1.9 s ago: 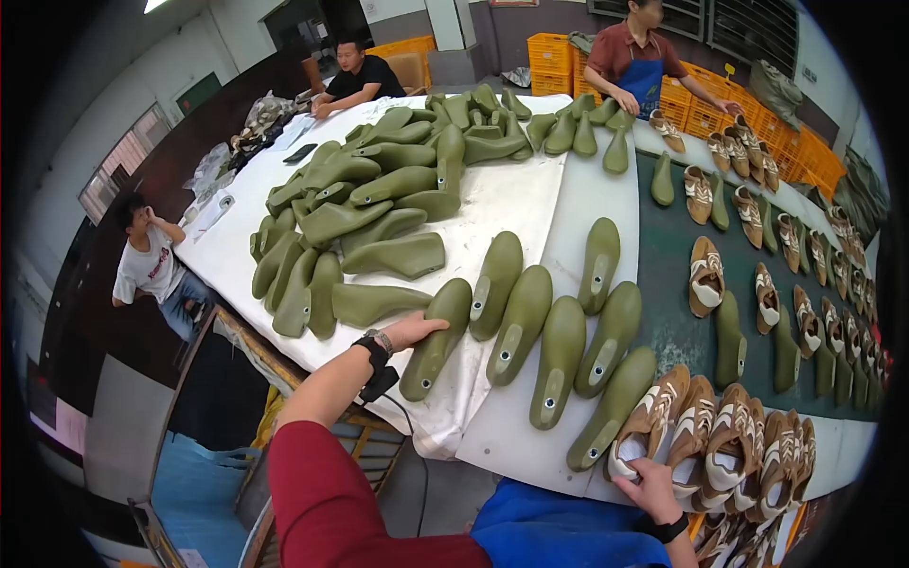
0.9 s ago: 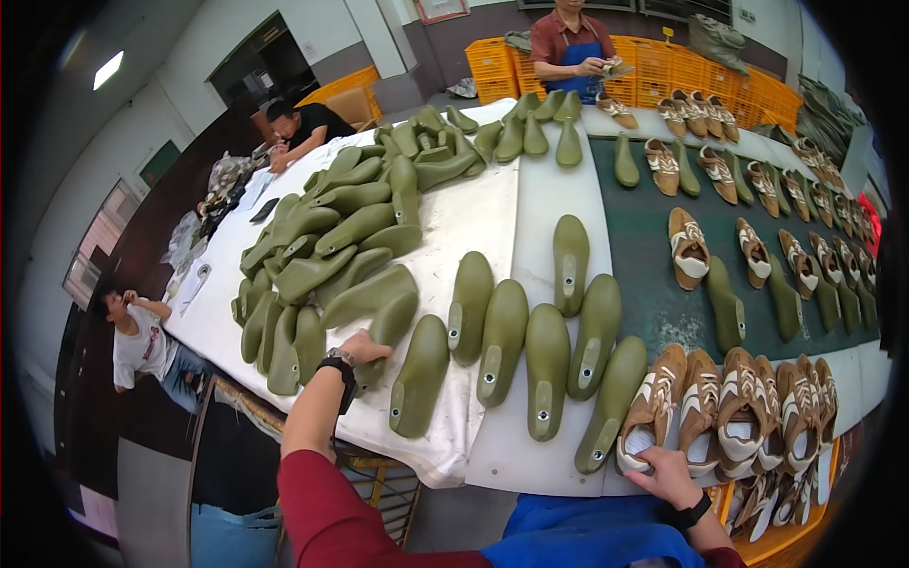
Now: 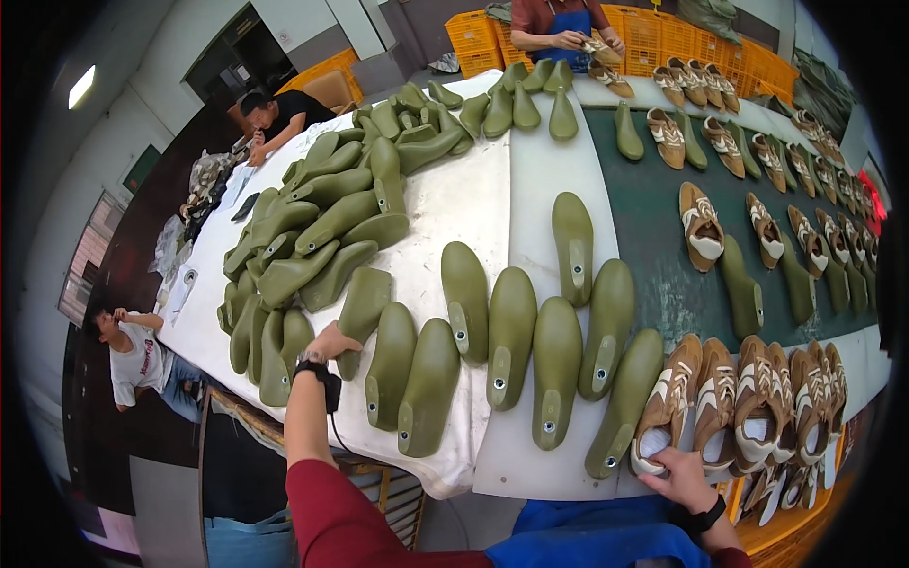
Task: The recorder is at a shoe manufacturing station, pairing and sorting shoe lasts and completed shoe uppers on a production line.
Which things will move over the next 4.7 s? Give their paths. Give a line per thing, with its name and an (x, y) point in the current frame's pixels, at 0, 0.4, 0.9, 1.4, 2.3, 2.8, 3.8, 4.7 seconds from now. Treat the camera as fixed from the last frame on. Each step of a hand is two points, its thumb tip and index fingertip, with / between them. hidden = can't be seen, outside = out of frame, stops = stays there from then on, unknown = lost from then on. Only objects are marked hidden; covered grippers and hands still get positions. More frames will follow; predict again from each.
green shoe last: (362, 312) (340, 328) (435, 258) (527, 251) (539, 255) stops
green shoe last: (606, 328) (606, 328) (606, 328) (606, 328) (637, 281) (679, 287) (716, 305) (716, 305)
brown and white shoe upper: (666, 406) (666, 406) (666, 406) (666, 406) (663, 403) (660, 401) (695, 465) (641, 227)
left hand: (361, 349)/(350, 330) (332, 344)/(330, 342) (385, 215)/(364, 194) (545, 256)/(525, 235) (619, 310)/(630, 284) (679, 313)/(671, 291) (598, 424)/(600, 385) (628, 465)/(614, 435)
right hand: (642, 479)/(653, 463) (636, 478)/(649, 464) (632, 477)/(645, 464) (630, 482)/(641, 469) (619, 480)/(632, 466) (618, 479)/(630, 465) (664, 517)/(680, 490) (640, 247)/(643, 238)

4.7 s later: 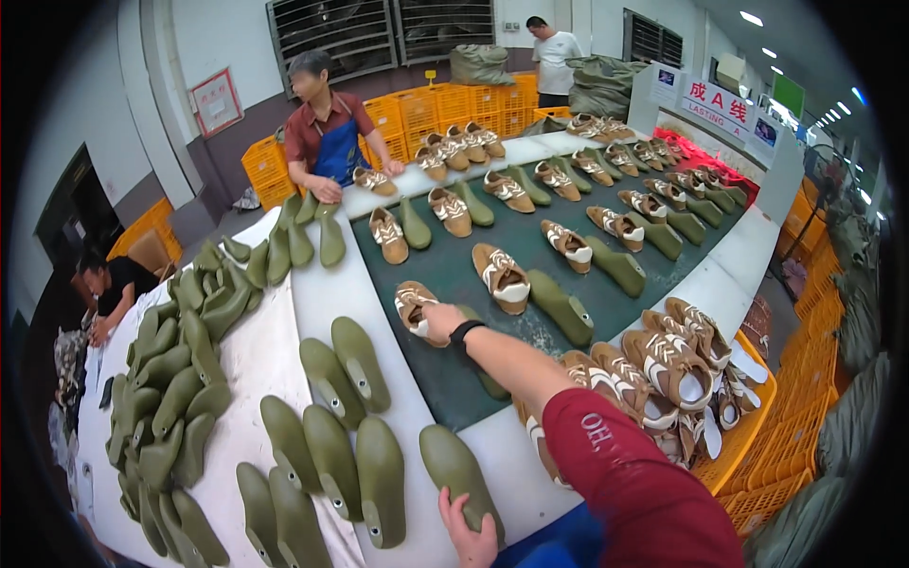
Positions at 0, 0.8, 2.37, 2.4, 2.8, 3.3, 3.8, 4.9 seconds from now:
green shoe last: (379, 480) (379, 480) (379, 480) (379, 480) (379, 480) (379, 464) (435, 463) (450, 469)
green shoe last: (457, 476) (455, 479) (450, 455) (450, 455) (460, 455) (475, 453) (487, 452) (490, 452)
brown and white shoe upper: (420, 311) (444, 307) stops
left hand: (493, 512)/(465, 495) (473, 510)/(458, 491) (482, 491)/(465, 472) (482, 491)/(465, 472) (488, 493)/(472, 473) (410, 492)/(392, 475) (459, 495)/(427, 472) (316, 431)/(297, 438)
right hand: (425, 328)/(427, 318) (760, 527)/(715, 534) unknown

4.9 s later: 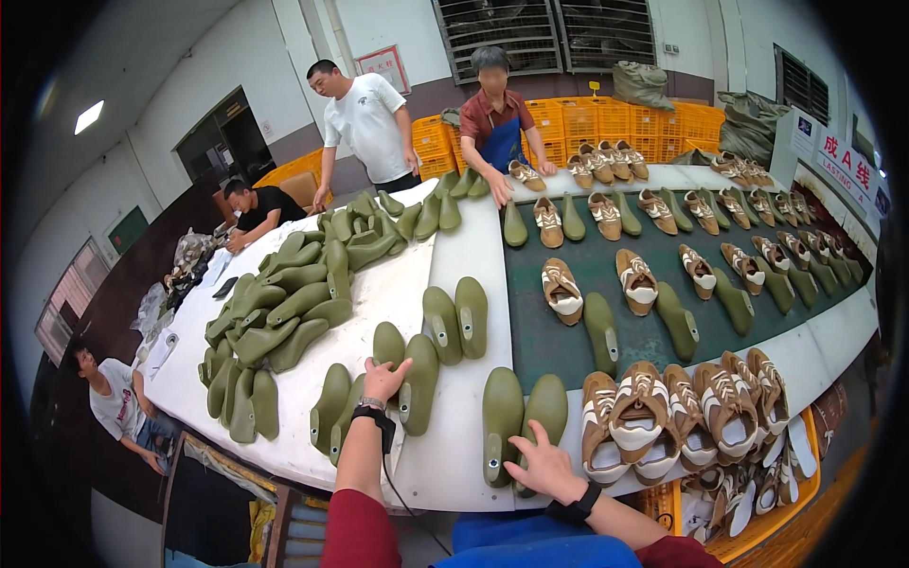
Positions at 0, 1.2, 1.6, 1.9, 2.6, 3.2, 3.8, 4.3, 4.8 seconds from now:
green shoe last: (348, 419) (356, 423) (387, 417) (401, 412) stops
green shoe last: (330, 408) (328, 400) (361, 391) (370, 402) stops
green shoe last: (388, 355) (433, 413) stops
green shoe last: (418, 383) (469, 426) stops
green shoe last: (266, 403) (266, 403) (266, 403) (266, 403) (327, 403) (344, 403) stops
green shoe last: (243, 408) (243, 408) (243, 408) (243, 408) (243, 408) (250, 401) (313, 417) (327, 415) (327, 415)
left hand: (410, 364)/(391, 366) (351, 442)/(327, 416) (386, 428)/(367, 422) (318, 413)/(286, 394) (318, 425)/(311, 411) (268, 437)/(238, 420) (309, 443)/(313, 432) (486, 446)/(482, 418) (517, 450)/(514, 421)
right hand: (509, 467)/(513, 442) (520, 463)/(525, 438) (521, 461)/(527, 435) (523, 463)/(530, 437) (532, 463)/(537, 440) (541, 463)/(546, 441) (513, 461)/(523, 435) (515, 491)/(515, 470) (617, 459)/(625, 434)

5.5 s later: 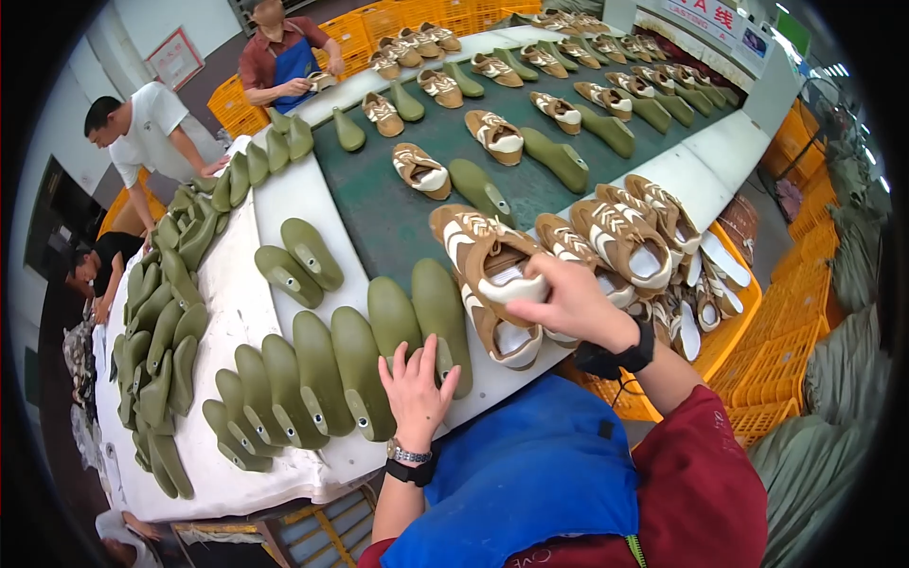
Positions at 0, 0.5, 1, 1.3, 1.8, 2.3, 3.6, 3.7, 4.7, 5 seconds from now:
green shoe last: (442, 322) (442, 322) (442, 322) (442, 322) (442, 322) hidden (427, 327) (431, 323) (388, 181) (410, 214)
brown and white shoe upper: (490, 256) (509, 274) stops
brown and white shoe upper: hidden (686, 326) (686, 326) (676, 309) (698, 353) (587, 321) (319, 365) (322, 359) stops
left hand: (455, 370)/(432, 339) (428, 376)/(408, 342) (410, 384)/(388, 352) (411, 378)/(389, 348) (491, 380)/(476, 327) (518, 412)/(504, 356) (328, 379)/(336, 364) (334, 379)/(339, 364) (352, 395)/(338, 372) (355, 394)/(344, 370)
right hand: (514, 310)/(527, 284) (665, 305)/(657, 308) (640, 355)/(642, 352) (681, 329)/(680, 325) (745, 357)/(746, 353) (642, 227)/(611, 203) (435, 400)/(429, 384) (435, 398)/(430, 384) (395, 163)/(396, 165) (440, 243)/(429, 236)

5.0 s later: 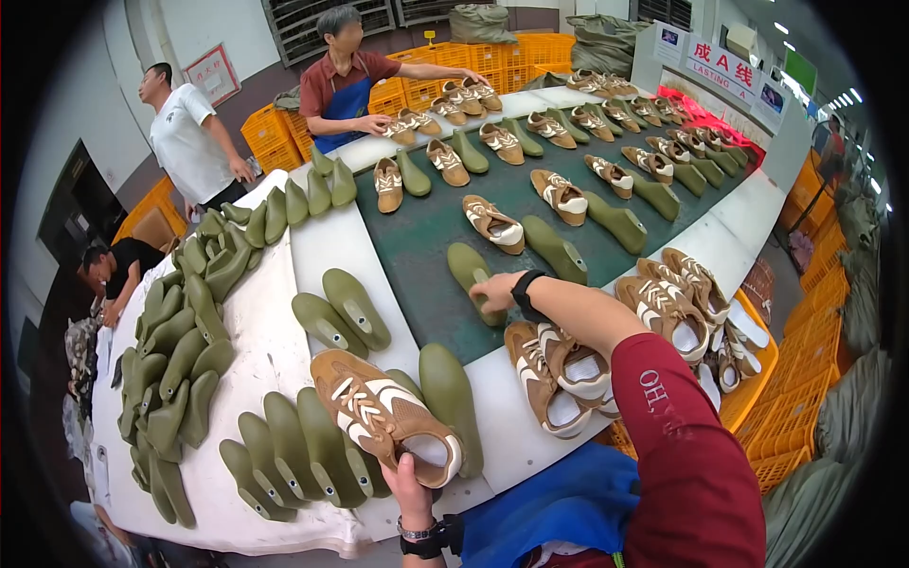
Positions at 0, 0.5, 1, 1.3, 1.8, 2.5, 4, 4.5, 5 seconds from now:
green shoe last: (476, 281) (482, 279) (477, 280) (512, 264) stops
brown and white shoe upper: (384, 416) (395, 409) (388, 408) (390, 410) (384, 408) (410, 446) (420, 259) (436, 253) (447, 246)
left hand: (407, 457)/(393, 430) (421, 448)/(401, 422) (412, 442)/(398, 417) (412, 441)/(398, 415) (410, 439)/(395, 415) (364, 454)/(377, 420) (466, 435)/(439, 425) (473, 444)/(441, 427) (463, 452)/(435, 438)
right hand: (493, 309)/(481, 300) (489, 303)/(486, 300) (501, 309)/(491, 300) (489, 332)/(474, 320) (471, 466)/(456, 454) (503, 477)/(493, 453) (432, 287)/(433, 281) (467, 254)/(453, 239) (455, 267)/(451, 264)

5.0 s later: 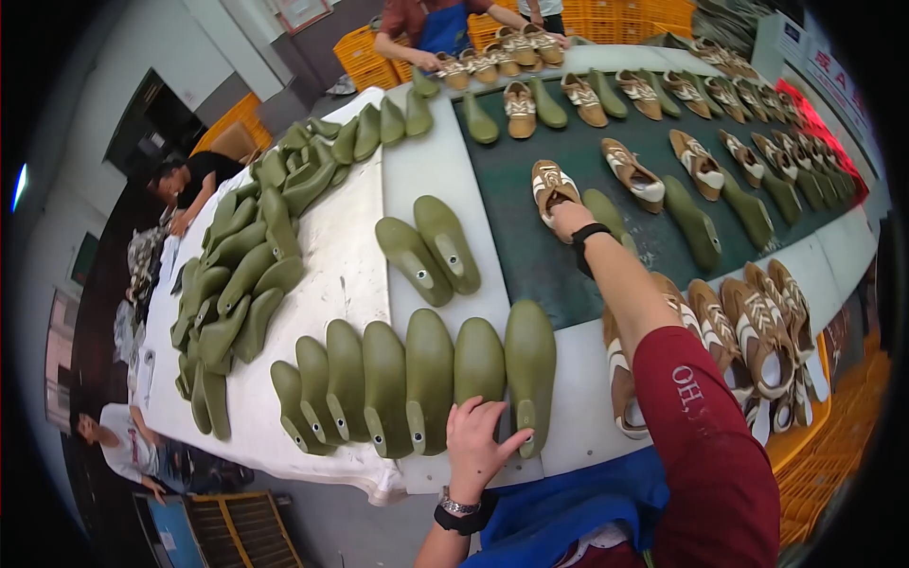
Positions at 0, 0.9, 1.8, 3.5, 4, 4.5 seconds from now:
brown and white shoe upper: (557, 196) (582, 204) stops
left hand: (528, 430)/(504, 409) (504, 416)/(485, 393) (488, 406)/(472, 385) (519, 424)/(511, 405) (519, 417)/(510, 400) (516, 404)/(506, 390)
right hand: (560, 221)/(557, 216) (425, 470)/(401, 457) (505, 403)/(500, 390) (521, 396)/(515, 395) (516, 395)/(512, 394) (517, 378)/(512, 379)

